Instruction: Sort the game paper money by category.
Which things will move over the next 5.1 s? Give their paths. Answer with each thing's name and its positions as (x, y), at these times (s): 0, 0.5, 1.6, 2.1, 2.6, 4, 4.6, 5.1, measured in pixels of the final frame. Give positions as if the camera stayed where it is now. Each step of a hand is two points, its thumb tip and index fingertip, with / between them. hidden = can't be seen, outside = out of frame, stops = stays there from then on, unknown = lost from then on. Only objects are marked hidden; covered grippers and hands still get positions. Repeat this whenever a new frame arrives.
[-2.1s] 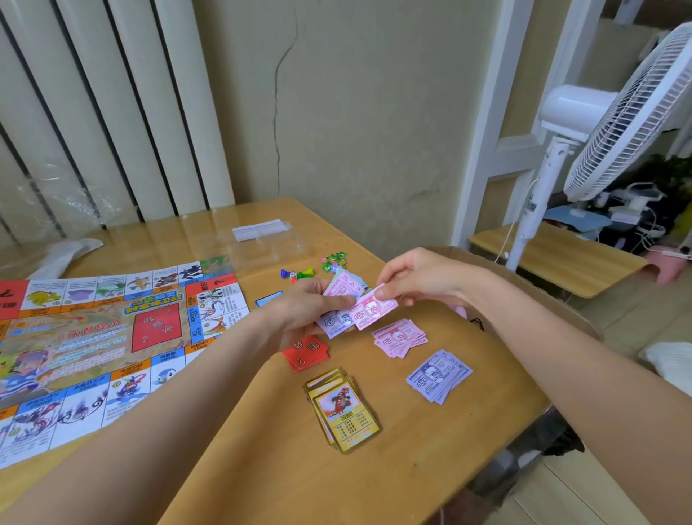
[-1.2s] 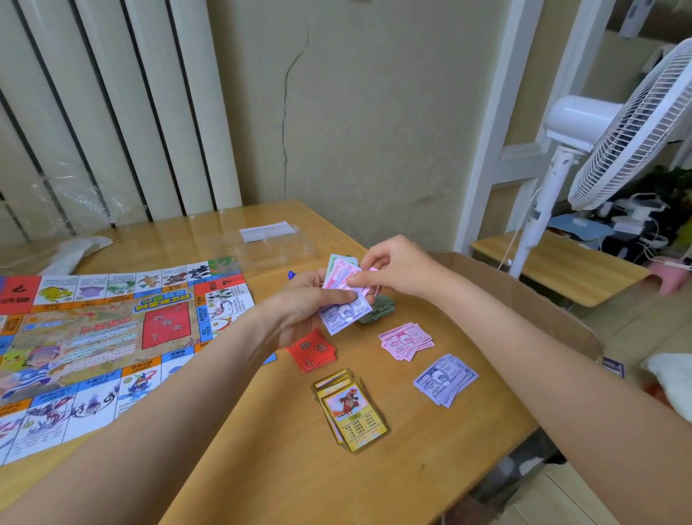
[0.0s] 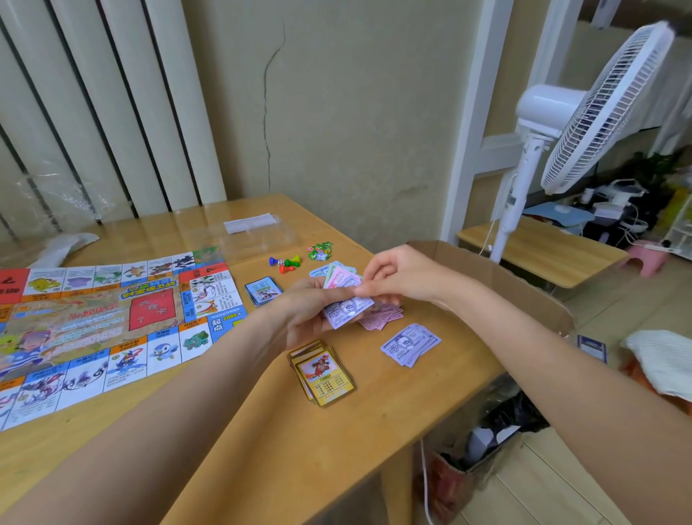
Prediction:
bundle of mixed-color play money: (343, 292) (356, 302) (347, 295) (333, 288) (334, 299) (340, 301) (344, 301) (340, 306)
purple play banknote: (348, 311) (368, 324) (413, 343) (413, 343) (413, 343) hidden hidden hidden
pink play banknote: hidden hidden (354, 308) (352, 300) (378, 312) hidden hidden hidden
left hand: (358, 294)/(365, 292) (367, 311)/(376, 304) (349, 294)/(362, 296) (345, 291)/(350, 282) (343, 298)/(347, 298) (352, 299)/(351, 298) (354, 301)/(354, 299) (353, 311)/(356, 314)
right hand: (354, 295)/(365, 291) (379, 311)/(377, 298) (365, 295)/(365, 289) (351, 285)/(357, 285) (381, 303)/(399, 303) (387, 318)/(366, 301) (374, 322)/(361, 303) (390, 320)/(376, 306)

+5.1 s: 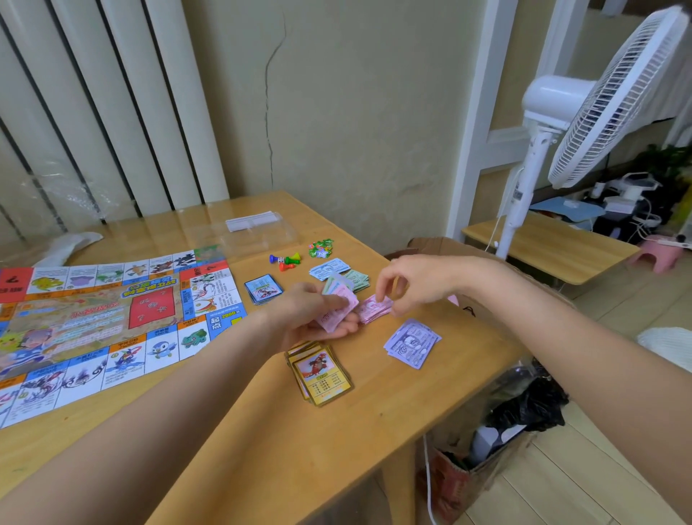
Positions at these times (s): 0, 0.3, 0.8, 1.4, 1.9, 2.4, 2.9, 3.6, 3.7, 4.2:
bundle of mixed-color play money: (337, 304) (368, 325) (377, 316) (323, 286) (317, 274) (318, 276) (303, 261) (322, 279) (332, 293) (332, 294)
pink play banknote: hidden hidden hidden hidden hidden hidden (308, 269) (371, 301) (376, 306) hidden
blue play banknote: hidden hidden hidden hidden hidden hidden hidden (323, 285) (333, 297) (333, 298)
left hand: (351, 310)/(354, 313) (380, 332)/(382, 335) (384, 319)/(384, 319) (328, 284)/(331, 286) (323, 277)/(323, 277) (322, 276)/(325, 278) (314, 262)/(319, 259) (326, 281)/(337, 280) (336, 291)/(344, 294) (336, 294)/(335, 292)
right hand: (388, 318)/(375, 304) (411, 341)/(400, 330) (420, 346)/(395, 328) (372, 284)/(354, 275) (356, 295)/(334, 272) (354, 290)/(340, 272) (309, 254)/(317, 256) (377, 293)/(378, 288) (381, 301)/(384, 297) (380, 320)/(359, 299)

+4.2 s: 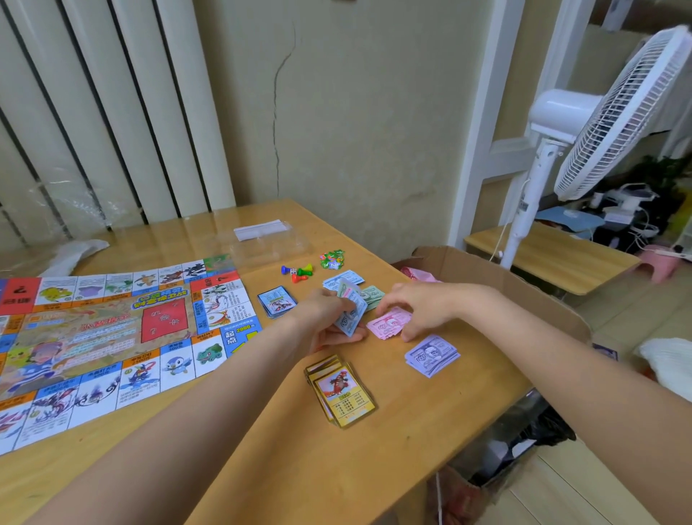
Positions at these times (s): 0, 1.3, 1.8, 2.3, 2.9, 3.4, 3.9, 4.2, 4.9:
bundle of mixed-color play money: (350, 308) (298, 259) (292, 262) (312, 265) (344, 279) (349, 315) (356, 312) (351, 309) (315, 280)
blue play banknote: (351, 313) (333, 274) (342, 284) hidden hidden hidden hidden hidden hidden
pink play banknote: hidden (301, 264) (294, 266) (321, 279) (356, 301) (396, 322) hidden hidden hidden
green play banknote: hidden hidden hidden hidden hidden (349, 318) (356, 315) (351, 313) (338, 282)
left hand: (355, 309)/(353, 307) (298, 263)/(306, 256) (292, 266)/(304, 261) (317, 267)/(325, 264) (352, 282)/(358, 286) (354, 307)/(358, 314) (359, 305)/(362, 308) (357, 301)/(357, 302) (321, 268)/(332, 279)
right hand: (399, 336)/(376, 314) (338, 264)/(336, 257) (342, 281)/(344, 273) (326, 267)/(324, 260) (360, 290)/(370, 289) (399, 312)/(414, 309) (399, 334)/(381, 314) (403, 335)/(378, 317) (344, 275)/(353, 280)

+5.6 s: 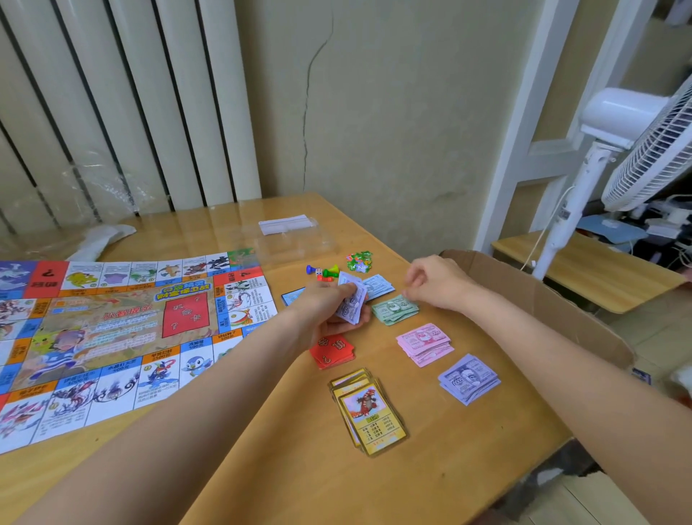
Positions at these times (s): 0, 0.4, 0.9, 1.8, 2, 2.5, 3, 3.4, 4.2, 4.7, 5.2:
bundle of mixed-color play money: (350, 298) (359, 300) (358, 288) (354, 282) (350, 280) (346, 271) (362, 284) (412, 322) (413, 322) (377, 290) (349, 256)
purple play banknote: (350, 300) (359, 303) (359, 290) (359, 290) (353, 286) (353, 280) (380, 298) (433, 342) (473, 381) hidden hidden
blue play banknote: hidden hidden hidden hidden hidden hidden hidden hidden (419, 329) (390, 306) (369, 266)
left hand: (355, 288)/(364, 296) (365, 291)/(370, 298) (364, 279)/(372, 289) (349, 291)/(370, 290) (348, 282)/(368, 282) (345, 274)/(360, 275) (368, 291)/(380, 292) (417, 332)/(427, 328) (421, 333)/(432, 326) (387, 299)/(396, 294) (360, 255)/(368, 256)
right hand: (402, 297)/(400, 286) (390, 320)/(379, 297) (372, 265)/(376, 276) (367, 268)/(366, 272) (359, 269)/(357, 272) (367, 272)/(361, 259) (394, 287)/(387, 276) (437, 324)/(447, 320) (427, 321)/(439, 324) (399, 298)/(403, 293) (375, 264)/(381, 263)

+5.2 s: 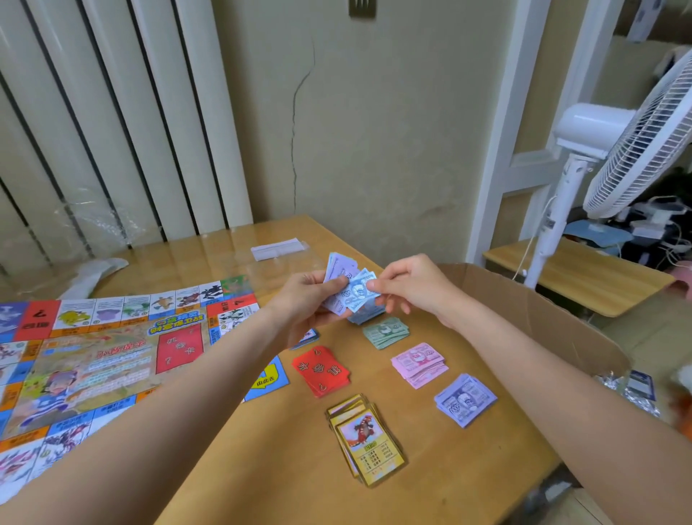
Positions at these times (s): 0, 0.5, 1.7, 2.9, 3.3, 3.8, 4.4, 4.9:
bundle of mixed-color play money: (339, 281) (313, 292) (334, 297) (340, 290) (405, 338) (417, 393) (427, 375) (425, 368)
blue play banknote: (360, 290) (364, 307) hidden hidden hidden hidden hidden hidden
purple play banknote: hidden (315, 294) (342, 306) (358, 319) (422, 348) (465, 395) hidden hidden
left hand: (350, 280)/(358, 280) (320, 289)/(329, 291) (332, 297)/(344, 293) (347, 304)/(354, 299) (412, 354)/(422, 346) (422, 396)/(430, 400) (429, 385)/(429, 382) (426, 374)/(429, 369)
right hand: (366, 287)/(372, 286) (369, 307)/(377, 303) (354, 297)/(357, 294) (370, 310)/(364, 296) (425, 344)/(430, 342) (469, 397)/(492, 390) (480, 416)/(442, 381) (472, 409)/(443, 383)

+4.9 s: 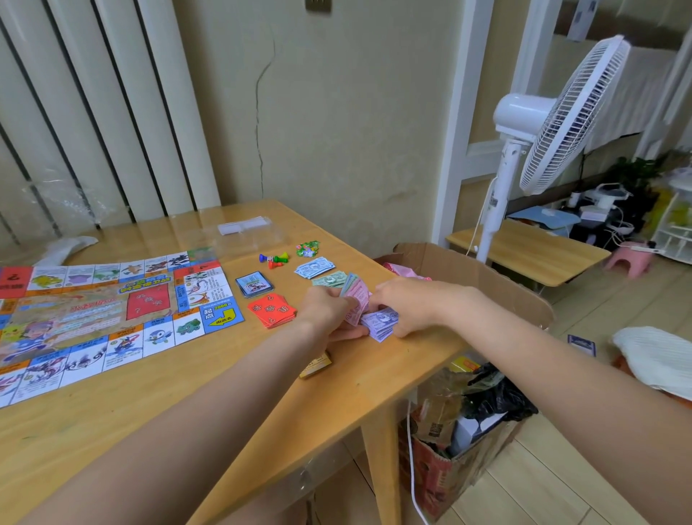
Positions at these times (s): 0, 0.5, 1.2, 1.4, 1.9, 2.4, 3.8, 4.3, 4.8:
bundle of mixed-color play money: (355, 299) (339, 285) (317, 256) (316, 259) (311, 254) (309, 269) (273, 246) (259, 258) (297, 249)
pink play banknote: hidden (341, 289) (334, 270) (333, 274) (336, 267) (355, 301) hidden hidden hidden
blue play banknote: hidden hidden hidden hidden (301, 248) (299, 260) (298, 239) (313, 269) hidden
left hand: (355, 302)/(358, 300) (340, 291)/(345, 291) (325, 264)/(331, 264) (325, 269)/(327, 265) (318, 259)/(324, 259) (314, 272)/(320, 272) (279, 239)/(291, 250) (261, 257)/(262, 258) (305, 249)/(303, 250)
right hand: (391, 328)/(372, 312) (379, 295)/(362, 282) (337, 262)/(343, 259) (336, 265)/(343, 268) (343, 258)/(350, 261) (358, 290)/(380, 287) (310, 238)/(314, 237) (319, 267)/(326, 263) (307, 250)/(305, 241)

